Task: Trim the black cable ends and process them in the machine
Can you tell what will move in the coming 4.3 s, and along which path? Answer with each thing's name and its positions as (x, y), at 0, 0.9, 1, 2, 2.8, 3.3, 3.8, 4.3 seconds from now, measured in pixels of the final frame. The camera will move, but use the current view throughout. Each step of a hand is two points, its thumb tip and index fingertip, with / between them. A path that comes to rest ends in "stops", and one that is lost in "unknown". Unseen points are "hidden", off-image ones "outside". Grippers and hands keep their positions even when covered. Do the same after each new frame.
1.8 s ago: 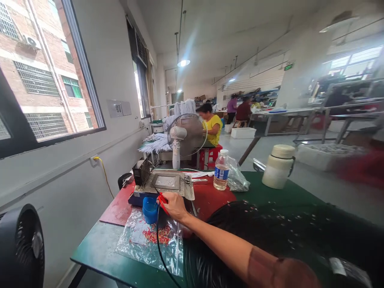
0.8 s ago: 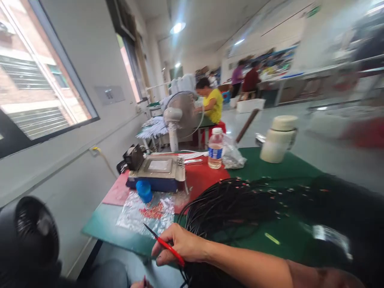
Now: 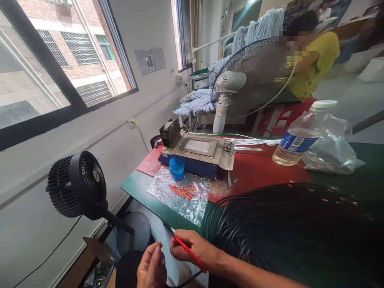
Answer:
red-handled scissors: (183, 246) (179, 254) (179, 253) (184, 244) stops
single black cable: (188, 280) (177, 281) (178, 283) (188, 287) (188, 285) (187, 280) stops
left hand: (159, 247)/(160, 244) (163, 245)/(162, 244) (163, 244)/(163, 244) (172, 251)/(174, 250) (170, 250)/(171, 248) (172, 252)/(173, 249) (172, 251)/(173, 249) (171, 251)/(168, 246)
right hand: (171, 252)/(176, 253) (174, 259)/(189, 264) (172, 254)/(188, 264) (175, 250)/(187, 262) (176, 249)/(188, 267) (174, 243)/(186, 263) (175, 244)/(190, 268) (173, 242)/(187, 263)

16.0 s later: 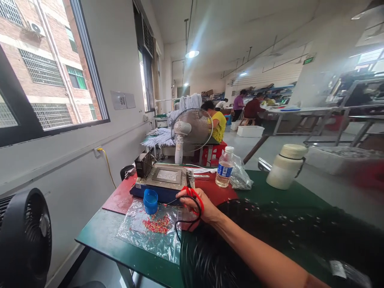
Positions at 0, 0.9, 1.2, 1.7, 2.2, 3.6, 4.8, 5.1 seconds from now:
red-handled scissors: (193, 198) (208, 274) outside outside outside outside outside outside
left hand: (142, 235)/(142, 227) outside outside unknown
right hand: (180, 200)/(177, 199) (200, 287)/(203, 284) outside outside outside outside outside outside

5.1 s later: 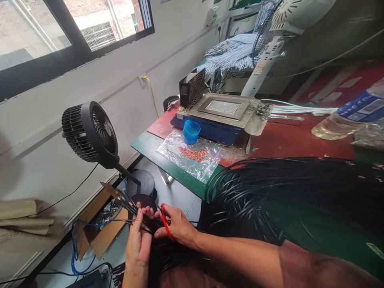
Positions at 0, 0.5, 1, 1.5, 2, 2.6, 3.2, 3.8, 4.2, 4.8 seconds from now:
red-handled scissors: (164, 220) (170, 213) (176, 191) (171, 204) (173, 190) (172, 191) (169, 206) (173, 191) (172, 197) (172, 195)
bunch of black cables: (140, 215) (148, 209) (155, 187) (145, 197) (138, 197) (138, 200) (136, 199) (141, 200) (143, 199) (144, 197)
left hand: (142, 211)/(140, 204) (148, 230)/(146, 220) (125, 254)/(126, 253) (133, 200)/(141, 187) (150, 198)/(151, 200) (153, 198)/(153, 198) (151, 196)/(150, 196) (156, 200)/(157, 197) (160, 201)/(160, 204) (159, 199)/(163, 205)
right hand: (154, 236)/(161, 220) (160, 217)/(166, 211) (162, 200)/(169, 193) (158, 215)/(165, 207) (161, 191)/(163, 192) (160, 194)/(170, 198) (159, 208)/(177, 210) (161, 189)/(168, 202) (161, 199)/(168, 207) (162, 195)/(170, 208)

